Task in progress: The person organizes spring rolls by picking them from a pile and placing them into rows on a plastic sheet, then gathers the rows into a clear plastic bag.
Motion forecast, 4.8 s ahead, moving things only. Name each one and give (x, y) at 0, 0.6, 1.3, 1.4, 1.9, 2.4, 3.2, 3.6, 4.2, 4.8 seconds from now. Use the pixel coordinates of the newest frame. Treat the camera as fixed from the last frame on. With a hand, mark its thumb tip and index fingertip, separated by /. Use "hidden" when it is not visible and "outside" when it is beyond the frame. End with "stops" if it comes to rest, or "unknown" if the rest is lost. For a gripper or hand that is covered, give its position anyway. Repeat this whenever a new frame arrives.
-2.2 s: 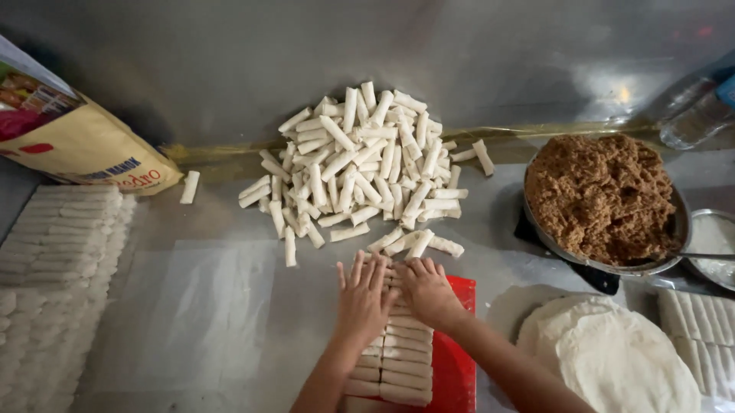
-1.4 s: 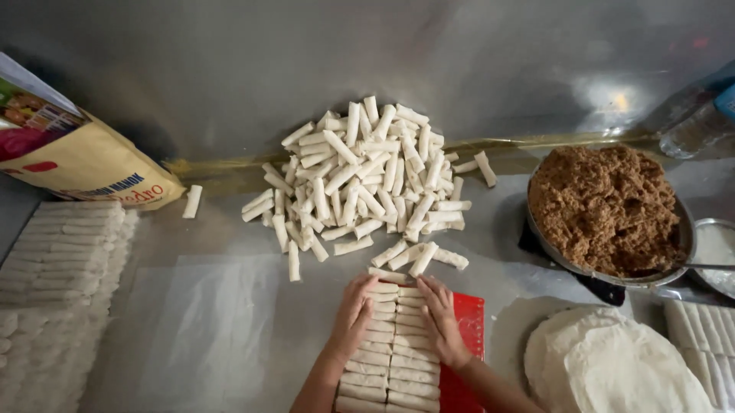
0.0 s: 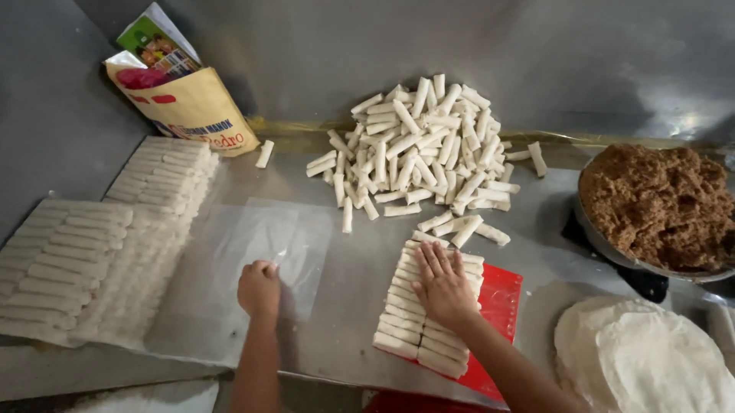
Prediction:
red plastic sheet: (471, 324) (476, 355) (478, 362) (478, 362) (475, 363) (475, 361) (475, 364) (477, 364) (474, 360) (420, 349)
rows of spring rolls: (430, 307) (443, 324) (444, 325) (444, 325) (445, 328) (445, 327) (444, 328) (444, 326) (445, 320) (418, 312)
clear plastic bag: (270, 258) (317, 261) (302, 265) (302, 264) (292, 265) (294, 275) (303, 276) (263, 234) (312, 235) (406, 132)
left hand: (274, 266)/(270, 271) (344, 284)/(344, 286) (356, 275)/(353, 260) (366, 281)/(354, 265) (357, 269)/(334, 264) (345, 289)/(332, 292) (342, 272)/(346, 276) (230, 206)/(232, 213) (293, 200)/(292, 202) (371, 132)/(384, 128)
right hand: (411, 286)/(418, 252) (436, 294)/(457, 268) (441, 292)/(462, 268) (440, 292)/(461, 269) (440, 292)/(462, 270) (440, 293)/(462, 270) (440, 294)/(461, 271) (440, 293)/(464, 267) (534, 345)/(534, 335) (493, 370)/(493, 378)

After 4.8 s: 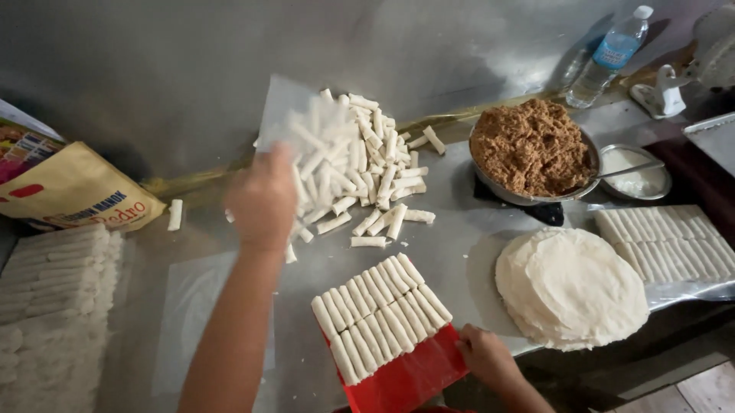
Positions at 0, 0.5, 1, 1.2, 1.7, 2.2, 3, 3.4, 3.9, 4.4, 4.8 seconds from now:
red plastic sheet: (396, 350) (400, 350) (401, 344) (400, 345) (396, 343) (395, 342) (384, 342) (381, 345) (379, 344) (392, 338) (394, 335)
rows of spring rolls: (382, 315) (383, 318) (380, 317) (379, 317) (375, 315) (377, 314) (373, 315) (370, 317) (368, 317) (381, 310) (384, 308)
clear plastic bag: (301, 149) (321, 211) (358, 222) (360, 221) (360, 221) (360, 221) (347, 225) (350, 229) (349, 240) (360, 235) (365, 232)
left hand: (271, 160)/(283, 153) (361, 238)/(361, 240) (381, 246)/(377, 249) (382, 245)/(378, 248) (382, 245)/(378, 246) (380, 250)/(380, 240) (372, 260)/(377, 252) (375, 264)/(385, 260) (301, 271)/(292, 274) (308, 276)/(309, 288) (319, 268)/(324, 279)
right hand: (465, 341)/(467, 347) (424, 275)/(424, 277) (410, 267)/(416, 279) (410, 266)/(415, 276) (401, 262)/(409, 275) (403, 269)/(408, 266) (405, 279)/(428, 251) (403, 278)/(408, 254) (406, 275)/(405, 266) (418, 271)/(416, 262) (421, 269)/(419, 259)

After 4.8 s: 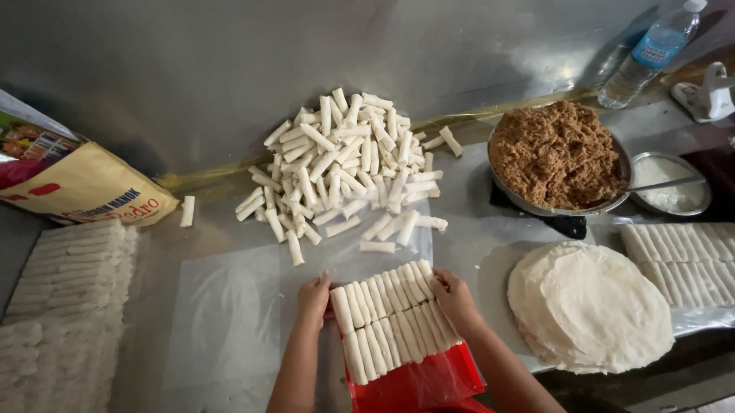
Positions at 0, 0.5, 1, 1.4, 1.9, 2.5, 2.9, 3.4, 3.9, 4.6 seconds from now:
clear plastic bag: (377, 239) (372, 238) (376, 240) (376, 241) (366, 246) stops
left hand: (328, 274)/(333, 284) (328, 296)/(330, 296) (327, 281)/(328, 278) (331, 281)/(331, 286) (336, 315)/(335, 322) (458, 357)/(453, 301) (451, 341)/(452, 302) (441, 336)/(451, 308) (443, 338)/(450, 309) (460, 341)/(450, 302)
right hand: (433, 280)/(430, 269) (433, 277)/(429, 269) (435, 278)/(431, 269) (435, 278)/(429, 270) (432, 279)/(428, 270) (453, 268)/(426, 275) (440, 279)/(429, 274) (433, 271)/(428, 267) (430, 277)/(420, 264) (441, 286)/(433, 288)

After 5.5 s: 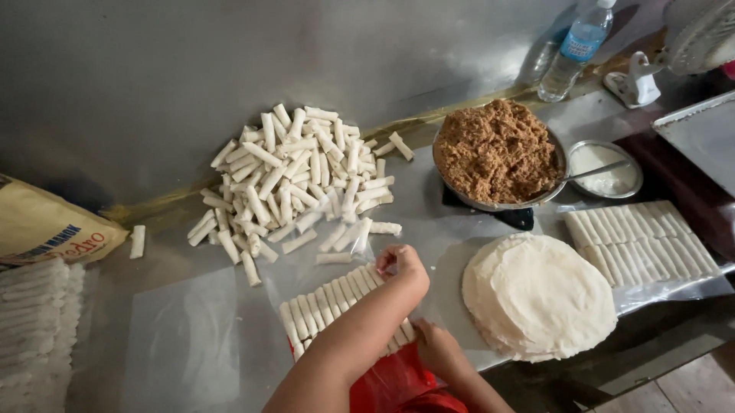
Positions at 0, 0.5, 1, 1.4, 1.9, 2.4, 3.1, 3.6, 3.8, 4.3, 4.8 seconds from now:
red plastic sheet: (379, 361) (366, 367) (356, 364) (356, 364) (356, 364) (356, 364) (354, 364) stops
clear plastic bag: (322, 262) (322, 265) (324, 272) (327, 271) (332, 277) (326, 280) (320, 290) stops
left hand: (383, 266)/(381, 274) (396, 276)/(397, 279) (369, 282)/(373, 284) (282, 340)/(281, 321) (281, 329)/(278, 322) (284, 344)/(285, 347) (404, 349)/(394, 318) (401, 339)/(389, 326) (388, 341)/(398, 312) (398, 330)/(399, 319) (398, 328)/(397, 316)
right hand: (418, 332)/(411, 330) (421, 350)/(405, 315) (408, 327)/(399, 328) (401, 297)/(396, 294) (416, 310)/(414, 318) (418, 338)/(414, 341) (406, 298)/(404, 300) (397, 316)/(399, 309) (405, 312)/(400, 314) (389, 291)/(385, 288) (390, 292)/(391, 298)

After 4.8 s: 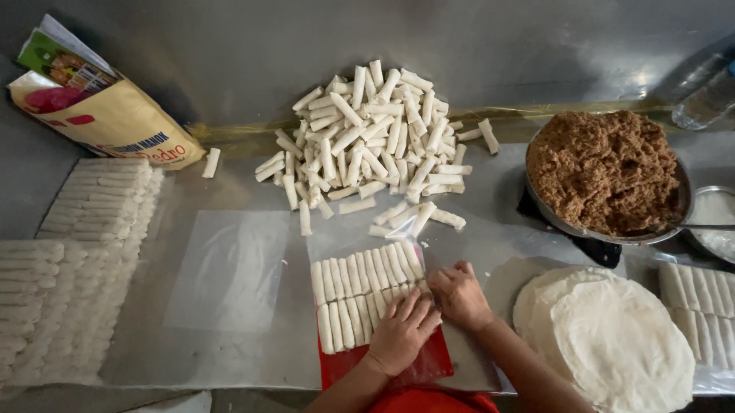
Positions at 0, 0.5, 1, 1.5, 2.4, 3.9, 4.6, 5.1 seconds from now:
red plastic sheet: (379, 333) (382, 344) (382, 344) (382, 344) (374, 342) (435, 300) (384, 154) (229, 185)
rows of spring rolls: (373, 294) (377, 291) (377, 291) (377, 291) (379, 293) (401, 322) (407, 334) (422, 304)
clear plastic bag: (364, 255) (375, 261) (375, 261) (377, 276) (380, 298) (395, 326) (406, 341) (422, 312)
left hand: (436, 320)/(438, 309) (347, 299)/(358, 304) (319, 304)/(318, 295) (319, 334)/(319, 341) (419, 342)/(423, 336) (404, 314)/(394, 333) (386, 297)/(389, 287) (448, 284)/(434, 246)
right hand: (436, 282)/(435, 288) (438, 296)/(437, 300) (438, 294)/(437, 298) (452, 314)/(449, 321) (445, 365)/(455, 369) (444, 285)/(438, 288) (427, 122)/(419, 123) (464, 275)/(433, 270)

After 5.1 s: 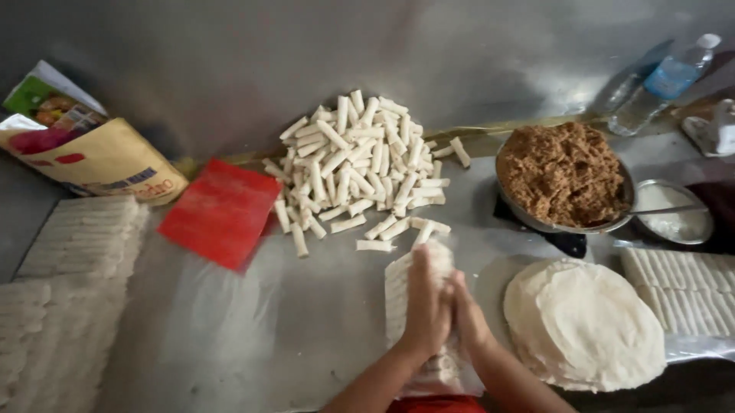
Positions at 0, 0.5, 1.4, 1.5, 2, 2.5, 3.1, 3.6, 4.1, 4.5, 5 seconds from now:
rows of spring rolls: (423, 307) (395, 287) (392, 289) (395, 286) (412, 298) (419, 306) (421, 309) (419, 286) (412, 284) (411, 282) (403, 281)
clear plastic bag: (425, 312) (395, 296) (391, 299) (395, 296) (412, 307) (420, 315) (422, 315) (420, 295) (415, 292) (414, 289) (406, 290)
left hand: (447, 281)/(430, 248) (443, 356)/(450, 343) (439, 332)/(414, 280) (432, 328)/(412, 280) (437, 331)/(437, 342) (446, 287)/(446, 277) (436, 264)/(444, 257) (393, 298)/(386, 269) (376, 363)/(370, 364) (375, 359)/(371, 364) (361, 352)/(358, 363)
right hand: (458, 273)/(429, 274) (457, 346)/(443, 349) (460, 348)/(460, 354) (462, 346)/(464, 351) (439, 392)/(427, 367) (419, 317)/(432, 287) (418, 318)/(435, 278) (429, 335)/(424, 302) (401, 331)/(392, 294) (386, 325)/(370, 293) (386, 350)/(367, 322)

